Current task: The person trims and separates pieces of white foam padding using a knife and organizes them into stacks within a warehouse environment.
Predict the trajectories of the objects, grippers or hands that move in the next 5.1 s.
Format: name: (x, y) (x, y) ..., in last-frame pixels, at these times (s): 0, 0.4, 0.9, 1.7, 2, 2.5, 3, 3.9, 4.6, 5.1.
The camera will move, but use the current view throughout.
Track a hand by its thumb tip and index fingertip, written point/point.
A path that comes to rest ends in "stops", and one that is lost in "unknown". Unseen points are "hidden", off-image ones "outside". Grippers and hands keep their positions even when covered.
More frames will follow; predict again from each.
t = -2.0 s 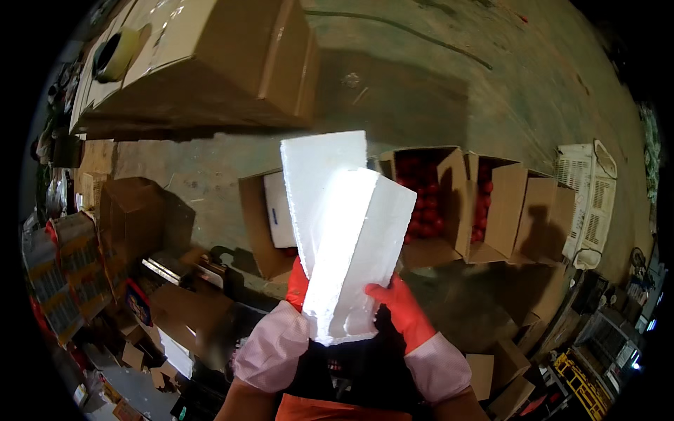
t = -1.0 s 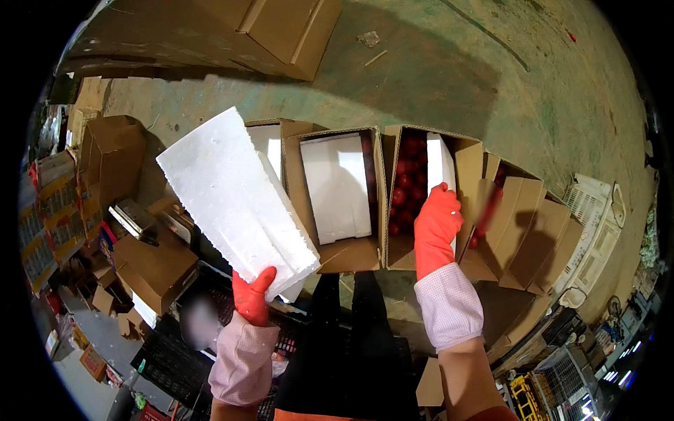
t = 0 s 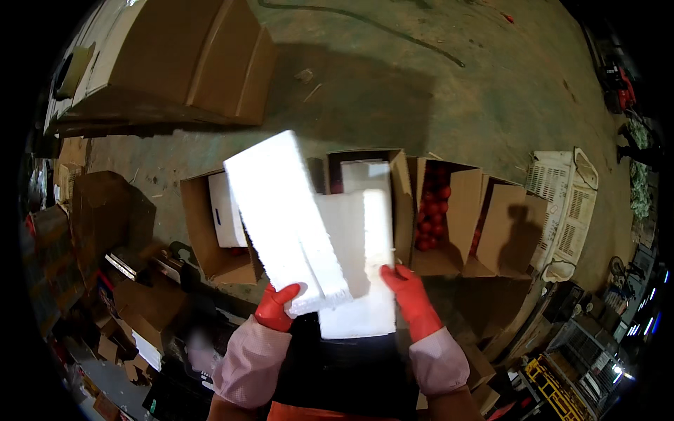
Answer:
white foam strip with yellowish stain: (358, 263) (461, 226) (432, 207) (445, 207) (445, 207) (445, 207) (445, 207) (445, 207) hidden hidden
white foam strip with jagged edges: (284, 221) (324, 237) (341, 248) (488, 253) (492, 238) (473, 223) (466, 218) (494, 256) hidden hidden
left hand: (295, 290)/(294, 263) (342, 298)/(330, 276) (355, 308)/(340, 291) (471, 298)/(462, 277) (466, 290)/(454, 273) (448, 291)/(438, 283) (436, 296)/(426, 287) (348, 304)/(362, 285) (241, 377)/(246, 376) (196, 341)/(200, 337)
right hand: (386, 272)/(383, 267) (472, 234)/(475, 234) (435, 220)/(435, 222) (493, 283)/(490, 275) (500, 260)/(509, 253) (461, 249)/(478, 234) (451, 238)/(480, 223) (392, 274)/(393, 262) (281, 256)/(294, 247) (89, 192)/(96, 185)

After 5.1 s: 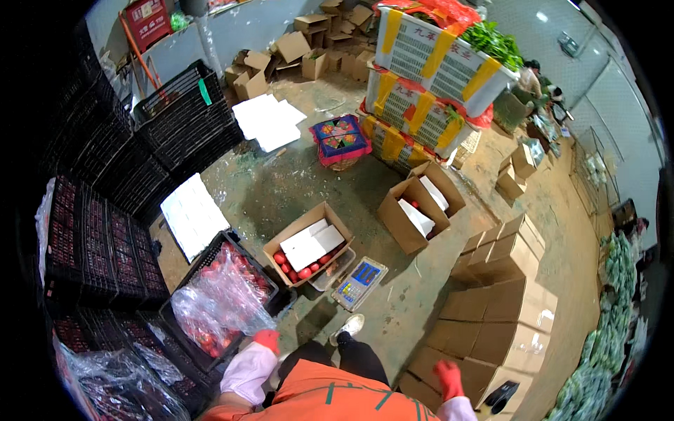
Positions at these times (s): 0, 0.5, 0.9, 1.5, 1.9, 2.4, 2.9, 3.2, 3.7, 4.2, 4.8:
ribbed white foam panel with rough edge: (258, 115) (258, 115) (258, 115) (258, 115) (258, 115) (258, 115) (259, 119) (268, 116) (269, 126) stops
smooth white foam panel with shallow grooves: (277, 134) (277, 134) (277, 134) (277, 134) (277, 134) (277, 134) (277, 134) (277, 134) (272, 143) (253, 210) (271, 195)
left hand: (276, 335)/(276, 335) (315, 272)/(311, 269) (382, 251)/(372, 248) (333, 254)/(326, 260) (282, 188)/(274, 193) (283, 174)/(281, 180) (264, 142)/(254, 147) (269, 132)/(259, 136) (272, 158)/(263, 168) (271, 202)/(273, 209) (301, 173)/(292, 178)
right hand: (438, 366)/(436, 369) (463, 327)/(461, 332) (501, 266)/(499, 269) (435, 174)/(436, 178) (376, 123)/(376, 129) (310, 115)/(310, 118) (292, 121)/(297, 123) (294, 116)/(296, 122) (303, 137)/(306, 137) (286, 147)/(286, 149) (281, 161)/(281, 162)

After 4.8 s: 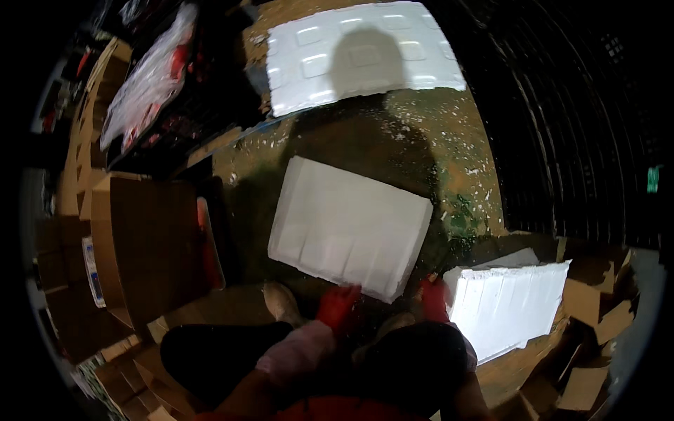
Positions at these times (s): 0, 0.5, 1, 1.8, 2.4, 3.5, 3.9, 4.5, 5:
smooth white foam panel with shallow grooves: (351, 227) (344, 213) (361, 215) (361, 215) (361, 215) (361, 215) (361, 215) (360, 213) (350, 224)
knife with yellow wooden handle: (436, 274) (400, 253) (381, 196) (372, 170) (429, 280) (362, 269) (388, 269) (479, 199) (479, 199)
left hand: (354, 310)/(358, 288) (361, 267)/(370, 238) (370, 284)/(374, 241) (383, 273)/(372, 229) (385, 268)/(370, 227) (315, 272)/(319, 242) (343, 280)/(330, 237) (320, 251)/(289, 252) (284, 243)/(287, 246)
right hand: (419, 282)/(420, 280) (415, 251)/(408, 253) (389, 214)/(393, 214) (375, 182)/(384, 181) (430, 300)/(435, 300) (361, 290)/(369, 284) (391, 296)/(403, 289) (421, 207)/(443, 195) (417, 224)/(418, 225)

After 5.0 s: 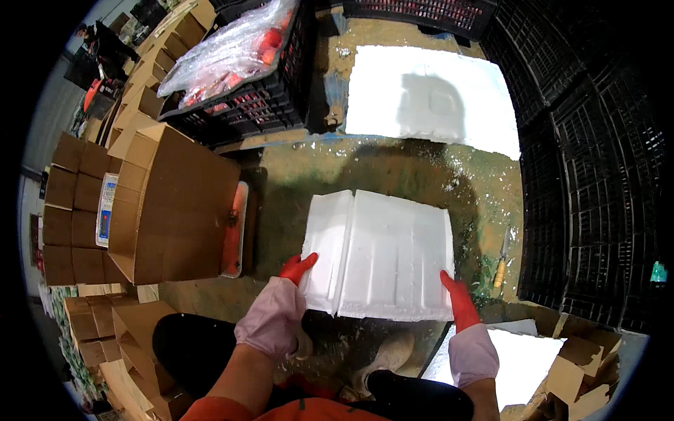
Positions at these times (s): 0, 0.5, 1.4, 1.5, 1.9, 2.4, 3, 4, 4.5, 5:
smooth white foam panel with shallow grooves: (379, 256) (424, 251) (425, 267) (420, 271) (492, 232) (523, 240) (473, 238) (450, 241) (399, 240) (439, 264)
narrow white foam strip with raised rim: (326, 250) (326, 236) (305, 235) stops
strip of green tape: hidden hidden (383, 204) (376, 207) (451, 238) (382, 290) (372, 286) (380, 316) stops
left hand: (315, 255)/(314, 259) (311, 236)/(321, 243) (361, 234)/(353, 183) (372, 224)/(371, 183) (396, 274)/(388, 271) (343, 320)/(331, 287) (341, 316)/(333, 282) (342, 293)/(330, 264) (348, 255)/(353, 249) (366, 274)/(359, 270)
right hand: (442, 273)/(441, 274) (462, 269)/(467, 269) (472, 293)/(471, 287) (465, 295)/(463, 289) (468, 283)/(455, 277) (483, 282)/(464, 275) (446, 287)/(426, 284) (432, 284)/(411, 280) (439, 282)/(438, 281) (440, 286)/(425, 286)

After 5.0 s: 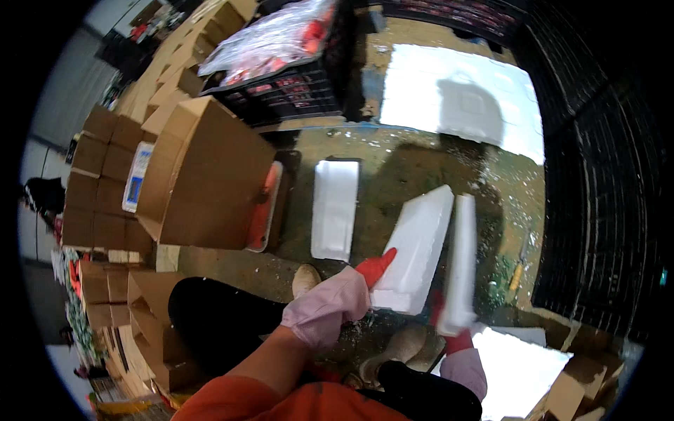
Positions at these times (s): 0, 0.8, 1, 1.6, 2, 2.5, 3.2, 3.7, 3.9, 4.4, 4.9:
smooth white foam panel with shallow grooves: (460, 263) (417, 233) (403, 222) (411, 160) (436, 77) stops
narrow white foam strip with raised rim: (335, 209) (351, 215) (363, 226) (362, 167) (354, 80) stops
flat white foam strip: (415, 250) (376, 230) (374, 231) (376, 167) (380, 85) stops
knife with yellow wooden handle: (519, 266) (519, 266) (519, 266) (519, 266) (519, 266) (519, 266) (519, 266) (519, 266) (519, 266) (515, 249) (425, 193)
white foam sheet with square pattern: (463, 98) (463, 98) (463, 98) (463, 98) (463, 98) (462, 98) (513, 149) (415, 252) (389, 230) (404, 226) (404, 226)
left hand: (390, 262)/(383, 259) (374, 251)/(343, 224) (375, 251)/(350, 229) (358, 166)/(367, 164) (333, 130)/(325, 136) (390, 131)/(384, 124) (371, 182)/(376, 184) (331, 254)/(317, 247) (314, 235)/(304, 224) (366, 276)/(379, 243) (370, 278)/(385, 247)
right hand: (459, 283)/(445, 282) (432, 253)/(437, 255) (412, 252)/(422, 251) (417, 201)/(427, 200) (472, 167)/(466, 170) (487, 124)/(478, 130) (554, 196)/(553, 195) (454, 312)/(449, 313) (507, 290)/(512, 293) (502, 268)/(503, 266) (429, 212)/(431, 221)

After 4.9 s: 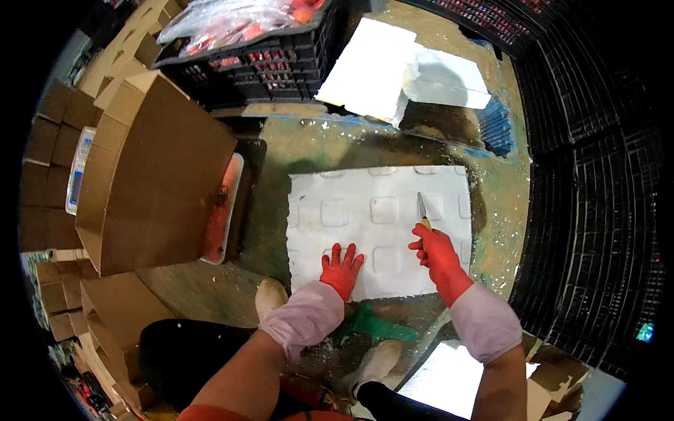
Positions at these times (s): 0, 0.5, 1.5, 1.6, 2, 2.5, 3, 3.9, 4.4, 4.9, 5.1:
knife with yellow wooden handle: (424, 215) (455, 263) (383, 182) (381, 182) (372, 236) (368, 330) (476, 251) (496, 261) (509, 268) (422, 236) (404, 208)
white foam sheet with square pattern: (379, 232) (379, 232) (379, 232) (379, 232) (379, 232) (379, 232) (376, 231) (342, 206) (342, 229) (363, 236) (363, 236)
white foam half-sheet with square pattern: hidden hidden hidden hidden hidden hidden hidden (436, 228) (479, 242) (487, 242) (487, 242)
left hand: (343, 290)/(361, 256) (342, 286)/(361, 254) (350, 281)/(363, 258) (350, 281)/(362, 259) (351, 276)/(360, 256) (353, 279)/(363, 252) (303, 249)/(271, 243) (321, 231)/(338, 238) (348, 274)/(359, 275) (343, 286)/(358, 244) (351, 287)/(365, 244)
right hand: (419, 228)/(418, 236) (455, 276)/(440, 280) (389, 201)/(393, 203) (388, 201)/(393, 204) (381, 262)/(389, 261) (396, 337)/(403, 338) (460, 261)/(467, 257) (457, 281)/(452, 292) (481, 268)/(486, 262) (408, 251)/(409, 255) (393, 222)/(398, 227)

